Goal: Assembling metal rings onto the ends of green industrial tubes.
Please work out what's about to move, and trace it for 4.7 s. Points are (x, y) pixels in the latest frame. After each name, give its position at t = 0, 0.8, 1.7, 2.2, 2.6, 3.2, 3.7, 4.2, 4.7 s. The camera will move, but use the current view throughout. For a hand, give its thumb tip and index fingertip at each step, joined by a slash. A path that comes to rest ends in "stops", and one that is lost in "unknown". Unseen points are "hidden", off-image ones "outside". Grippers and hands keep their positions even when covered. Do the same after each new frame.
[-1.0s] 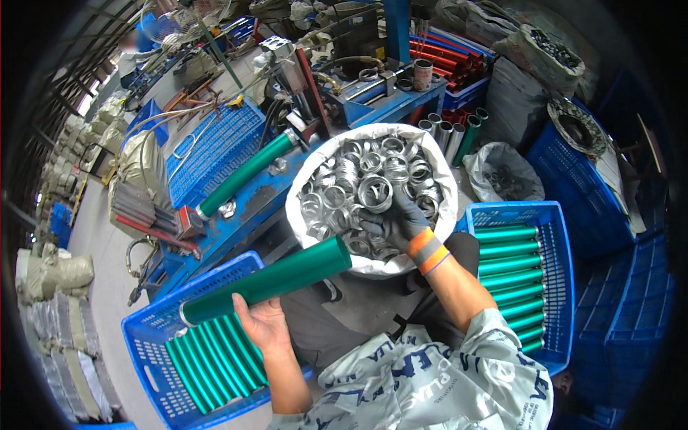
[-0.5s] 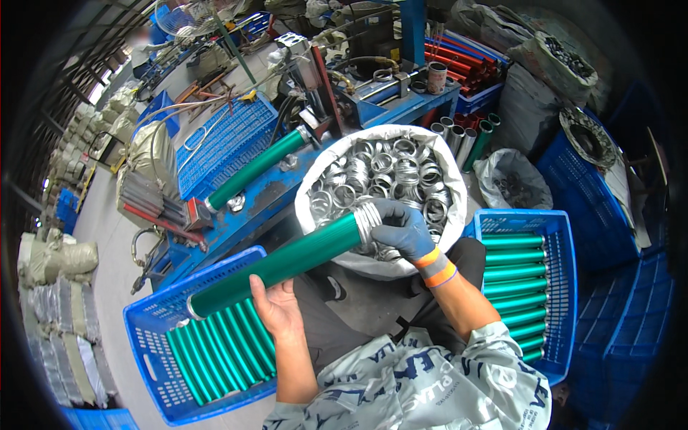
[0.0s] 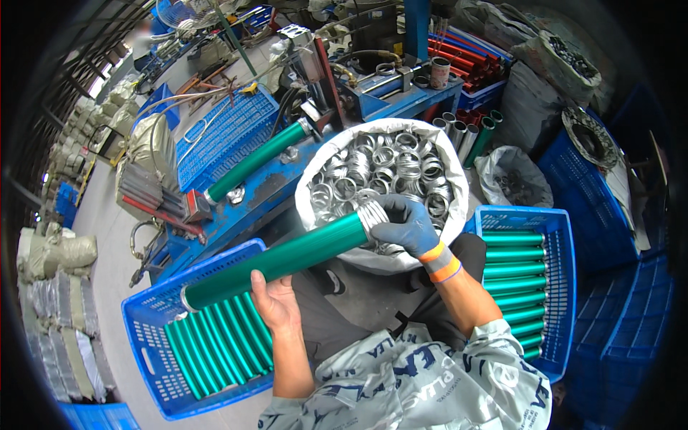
green metal tube: (277, 259) (277, 260) (246, 248) (227, 260) (246, 154) (258, 159) stops
green metal tube: (256, 160) (256, 160) (256, 160) (201, 146) (444, 39) (523, 134) (543, 262) (519, 230) hidden
silver threaded ring: (372, 219) (360, 222) (286, 196) (263, 208) (295, 114) (305, 124) stops
left hand: (254, 273)/(258, 252) (250, 271)/(259, 251) (221, 270)/(235, 253) (213, 270)/(223, 258) (237, 153)/(244, 154) (250, 155)/(261, 163) (242, 162)/(251, 172) (243, 235)/(243, 236) (253, 325)/(241, 326)
right hand: (372, 233)/(367, 204) (358, 250)/(352, 203) (289, 150)/(291, 133) (249, 140)/(242, 118) (417, 128)/(420, 99) (501, 204)/(501, 186) (518, 261)/(521, 267) (490, 226)/(486, 236) (481, 206)/(474, 207)

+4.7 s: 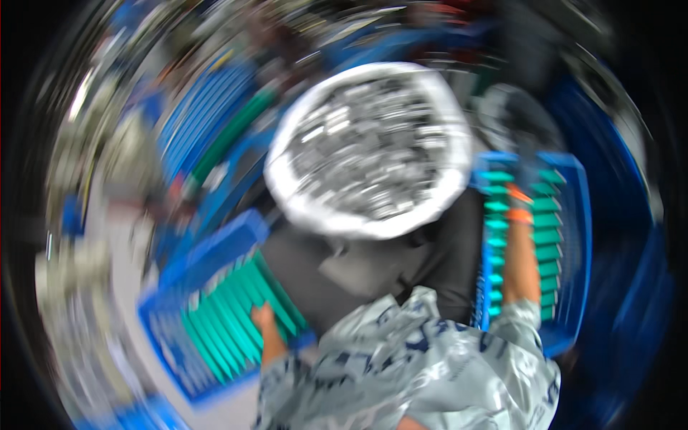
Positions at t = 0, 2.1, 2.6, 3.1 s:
green metal tube: hidden (234, 305) (251, 224) (282, 244)
silver threaded ring: hidden hidden (400, 177) (380, 186)
left hand: (269, 302)/(258, 304) (253, 305)/(243, 303) (256, 267)/(230, 243) (271, 276)/(256, 242)
right hand: (499, 158)/(490, 160) (389, 183)/(391, 166) (396, 177)/(394, 168) (396, 206)/(373, 174)

